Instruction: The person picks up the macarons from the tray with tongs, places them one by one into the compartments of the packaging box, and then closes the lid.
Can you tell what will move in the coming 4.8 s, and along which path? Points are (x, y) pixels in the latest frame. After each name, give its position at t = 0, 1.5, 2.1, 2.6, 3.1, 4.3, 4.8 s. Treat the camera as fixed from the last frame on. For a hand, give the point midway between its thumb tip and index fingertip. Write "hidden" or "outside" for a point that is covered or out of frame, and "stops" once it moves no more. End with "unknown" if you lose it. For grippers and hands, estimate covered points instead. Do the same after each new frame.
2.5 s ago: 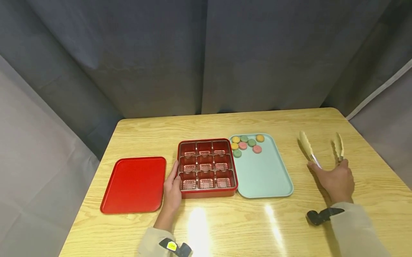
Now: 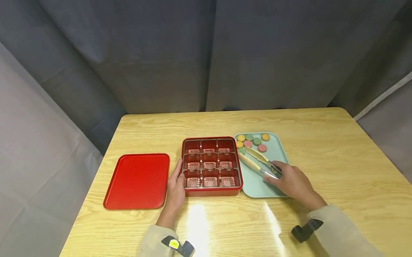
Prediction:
cream-tipped metal tongs: (261, 163) (253, 155) (252, 155) (263, 152) (273, 149) (272, 145) (270, 143)
green macaron: (241, 151) (232, 144) (224, 151) stops
right hand: (273, 169) (266, 161) (263, 159) (274, 160) (283, 155) (283, 154) (281, 149)

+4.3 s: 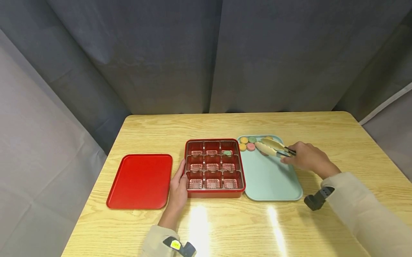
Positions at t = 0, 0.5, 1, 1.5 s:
cream-tipped metal tongs: (276, 148) (273, 145) (260, 144) (244, 149)
green macaron: (259, 142) (254, 138) (242, 136) (225, 142)
right hand: (286, 156) (284, 152) (273, 150) (257, 154)

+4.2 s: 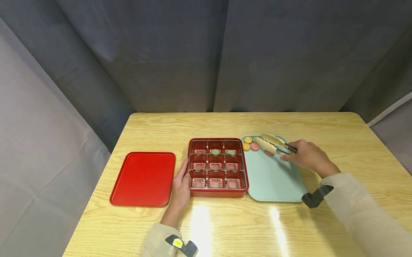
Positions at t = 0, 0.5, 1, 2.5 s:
cream-tipped metal tongs: (276, 145) (273, 144) (273, 144) (257, 139)
green macaron: (256, 139) (256, 139) (256, 139) (237, 131)
right hand: (286, 150) (285, 149) (284, 152) (268, 145)

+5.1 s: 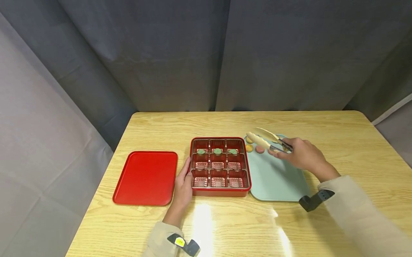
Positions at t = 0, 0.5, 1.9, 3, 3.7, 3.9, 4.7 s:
cream-tipped metal tongs: (270, 141) (284, 143) (290, 146) (288, 144) (267, 159) (263, 164) (262, 164)
yellow macaron: hidden hidden (275, 138) (272, 135) (246, 147) (242, 154) (236, 165)
right hand: (279, 146) (295, 149) (301, 153) (297, 150) (279, 163) (276, 168) (275, 169)

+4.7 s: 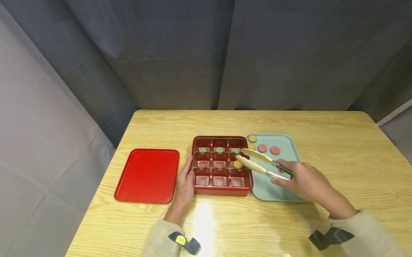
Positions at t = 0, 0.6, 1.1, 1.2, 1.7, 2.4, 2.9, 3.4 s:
cream-tipped metal tongs: (265, 164) (274, 157) (273, 156) (273, 155) (269, 151) (269, 150) (273, 146) (267, 146)
yellow macaron: (251, 146) (251, 146) (251, 146) (251, 146) (251, 146) (252, 145) (254, 139) (246, 139)
right hand: (278, 169) (286, 163) (286, 162) (286, 160) (282, 157) (283, 154) (286, 152) (281, 154)

